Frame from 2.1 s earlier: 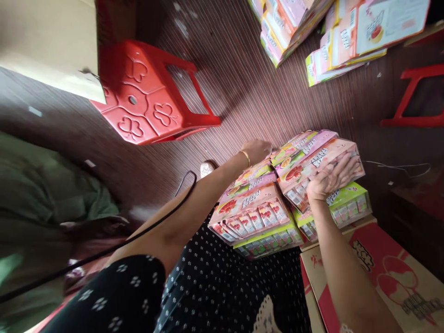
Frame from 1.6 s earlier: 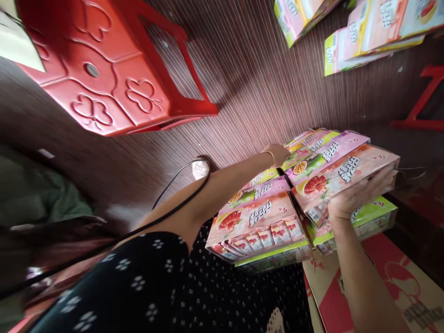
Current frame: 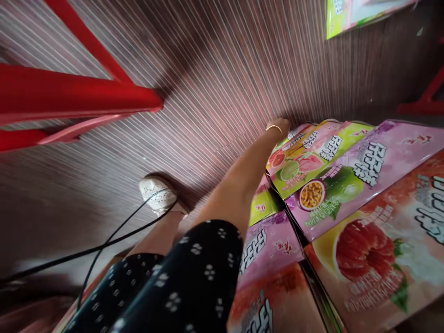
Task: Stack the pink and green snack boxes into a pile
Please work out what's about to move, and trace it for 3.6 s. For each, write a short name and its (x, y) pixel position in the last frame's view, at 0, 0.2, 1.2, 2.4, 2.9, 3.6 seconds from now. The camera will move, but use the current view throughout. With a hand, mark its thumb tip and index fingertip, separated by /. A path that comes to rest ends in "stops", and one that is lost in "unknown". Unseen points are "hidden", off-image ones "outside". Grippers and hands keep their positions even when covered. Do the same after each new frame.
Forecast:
small utility knife: hidden hidden outside hidden outside (349, 270)
left hand: (284, 132)/(287, 133) (260, 150)/(262, 151) outside (254, 147)/(258, 149) outside (391, 247)/(400, 220)

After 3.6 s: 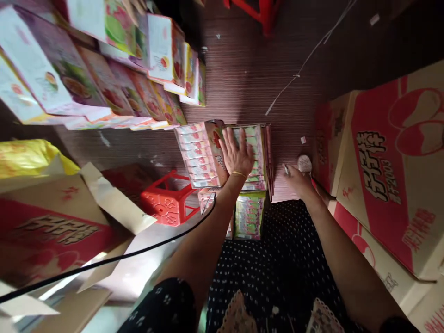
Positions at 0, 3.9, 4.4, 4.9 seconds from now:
small utility knife: (287, 170) hidden (291, 161) (281, 193)

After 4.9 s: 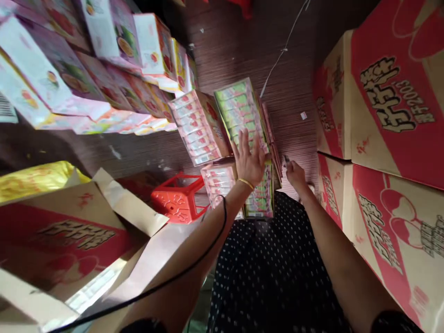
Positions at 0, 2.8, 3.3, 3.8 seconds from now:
small utility knife: (287, 163) hidden hidden (295, 177)
right hand: (289, 163)/(285, 167) (277, 153)/(277, 155) unknown

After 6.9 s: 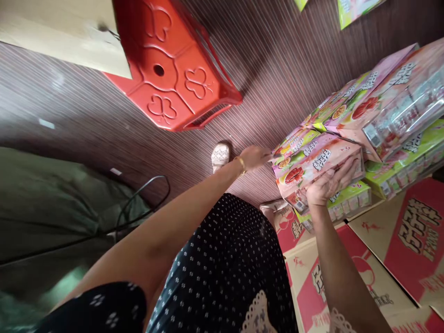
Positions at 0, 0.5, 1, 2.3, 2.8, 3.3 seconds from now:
small utility knife: (271, 155) (300, 151) (304, 136) hidden hidden (258, 150)
left hand: (276, 156)/(271, 164) (297, 155)/(293, 161) (298, 140)/(295, 147) (290, 134)/(290, 138) (287, 125)/(286, 127) (256, 151)/(255, 156)

